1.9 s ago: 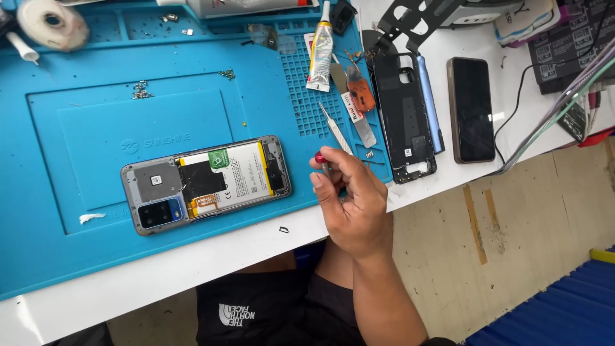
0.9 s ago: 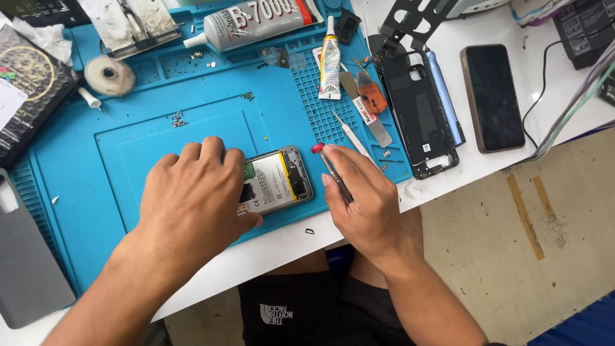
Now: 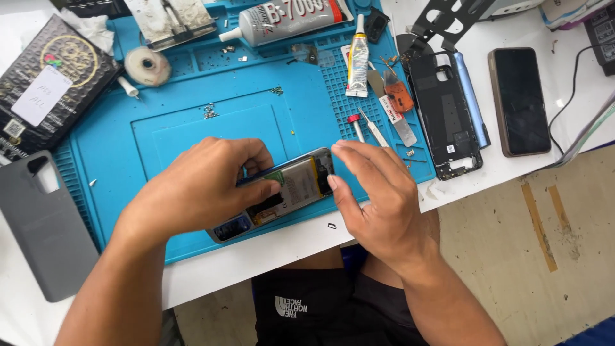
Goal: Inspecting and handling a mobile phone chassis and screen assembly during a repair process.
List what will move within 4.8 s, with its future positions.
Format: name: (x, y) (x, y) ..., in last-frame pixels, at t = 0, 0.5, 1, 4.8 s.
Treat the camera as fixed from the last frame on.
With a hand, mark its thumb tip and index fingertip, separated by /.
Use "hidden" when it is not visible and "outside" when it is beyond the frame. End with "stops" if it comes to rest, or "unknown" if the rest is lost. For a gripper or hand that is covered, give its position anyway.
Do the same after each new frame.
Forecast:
blue-edged phone chassis: (272, 196) (283, 190) (287, 187) (296, 180)
left hand: (270, 191)/(262, 180) (274, 206)/(269, 197) (281, 152)/(282, 163) (306, 178)/(299, 170)
right hand: (337, 171)/(336, 147) (318, 182)/(319, 172) (337, 175)/(337, 167) unknown

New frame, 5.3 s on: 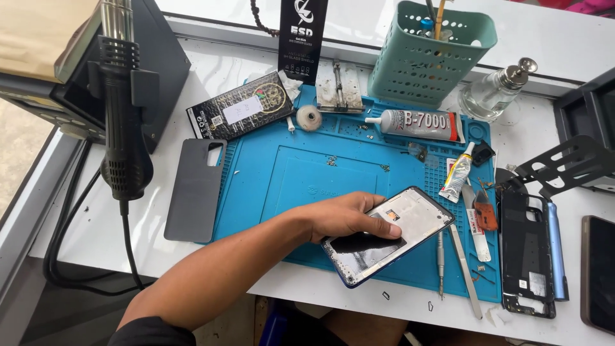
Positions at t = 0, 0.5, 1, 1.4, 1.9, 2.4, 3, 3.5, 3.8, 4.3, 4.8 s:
left hand: (404, 242)/(393, 235) (401, 234)/(401, 228) (409, 239)/(408, 235) (408, 240)/(406, 236) (407, 236)/(404, 229) (408, 245)/(409, 232) (409, 245)/(409, 224) stops

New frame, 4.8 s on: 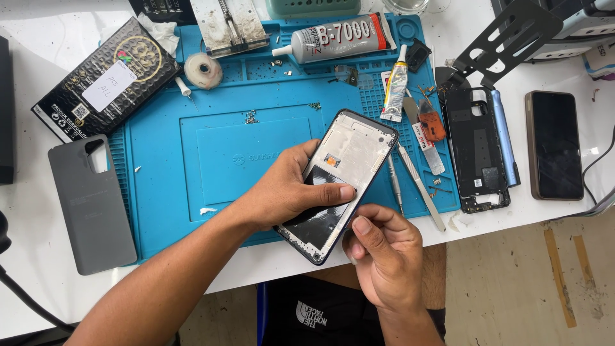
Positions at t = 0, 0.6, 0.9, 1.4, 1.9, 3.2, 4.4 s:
blue-edged phone chassis: (336, 186) (337, 186) (339, 191) (334, 193) (336, 209) (372, 141) (304, 178)
left hand: (351, 193)/(345, 166) (352, 194)/(345, 166) (353, 199)/(351, 169) (348, 192)/(345, 172) (352, 197)/(353, 199) (265, 99)/(353, 135) (310, 126)/(307, 161)
right hand: (360, 223)/(358, 212) (355, 221)/(355, 212) (357, 218)/(357, 201) (343, 225)/(349, 196) (345, 221)/(353, 221) (397, 192)/(404, 152) (290, 255)/(302, 225)

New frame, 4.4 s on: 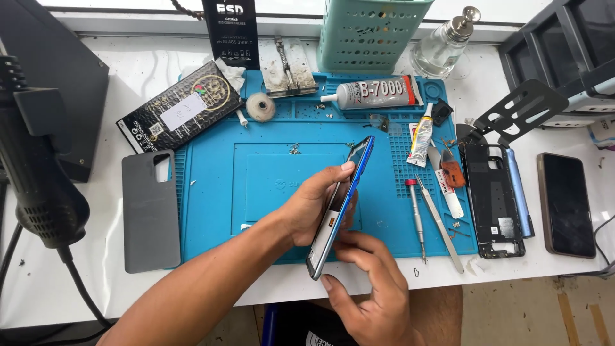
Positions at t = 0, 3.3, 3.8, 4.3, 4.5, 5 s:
left hand: (351, 164)/(344, 194) (353, 168)/(343, 192) (358, 169)/(348, 198) (361, 172)/(352, 204) (364, 174)/(357, 197) (365, 169)/(351, 201)
right hand: (326, 276)/(338, 250) (523, 161)/(518, 175) unknown

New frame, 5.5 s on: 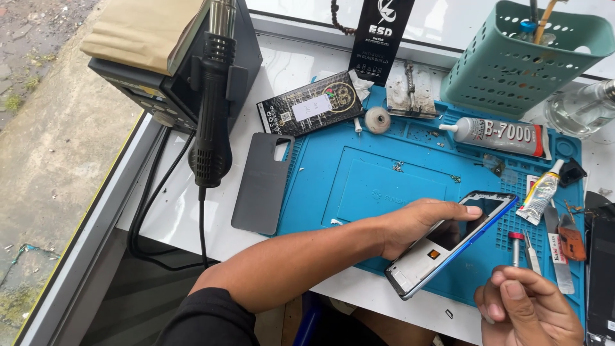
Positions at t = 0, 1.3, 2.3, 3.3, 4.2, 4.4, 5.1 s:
blue-edged phone chassis: (451, 244) (451, 249) (452, 252) (455, 263) (458, 269) stops
left hand: (480, 207)/(461, 230) (482, 214)/(465, 239) (481, 217)/(464, 234) (489, 250)/(482, 244) (493, 264)/(484, 252) (495, 264)/(490, 253) (497, 267)/(488, 255)
right hand: (508, 284)/(507, 266) (509, 290)/(505, 282) (491, 299)/(486, 285) (481, 289)/(477, 277) (491, 293)/(483, 289) stops

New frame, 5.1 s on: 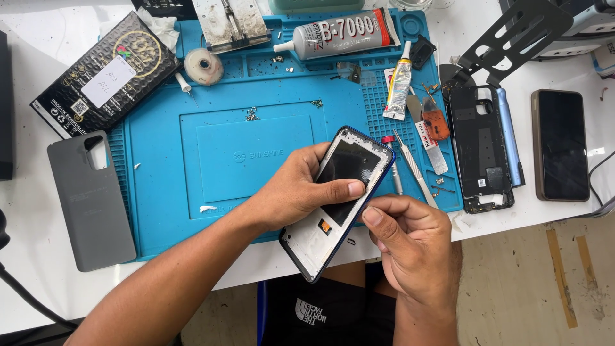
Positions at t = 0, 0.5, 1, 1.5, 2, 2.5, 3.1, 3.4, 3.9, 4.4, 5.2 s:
blue-edged phone chassis: (336, 203) (336, 204) (337, 203) (337, 203) (337, 205) (337, 209) (334, 210) (332, 222) (323, 228) (329, 236) (341, 201)
left hand: (362, 187)/(359, 173) (362, 189)/(359, 175) (362, 189)/(358, 175) (362, 188)/(358, 176) (364, 189)/(360, 175) (364, 193)/(368, 176) (361, 193)/(361, 180) (358, 207)/(364, 194) (359, 226)/(354, 214) (366, 244)/(355, 222) (295, 101)/(338, 147)
right hand: (370, 211)/(365, 211) (372, 214)/(365, 210) (370, 213)/(365, 210) (369, 213)/(364, 209) (369, 212)/(367, 205) (372, 211)/(373, 186) (347, 229)/(360, 191) (355, 237)/(366, 197) (336, 247)/(371, 228) (410, 258)/(390, 231) (413, 203)/(388, 210)

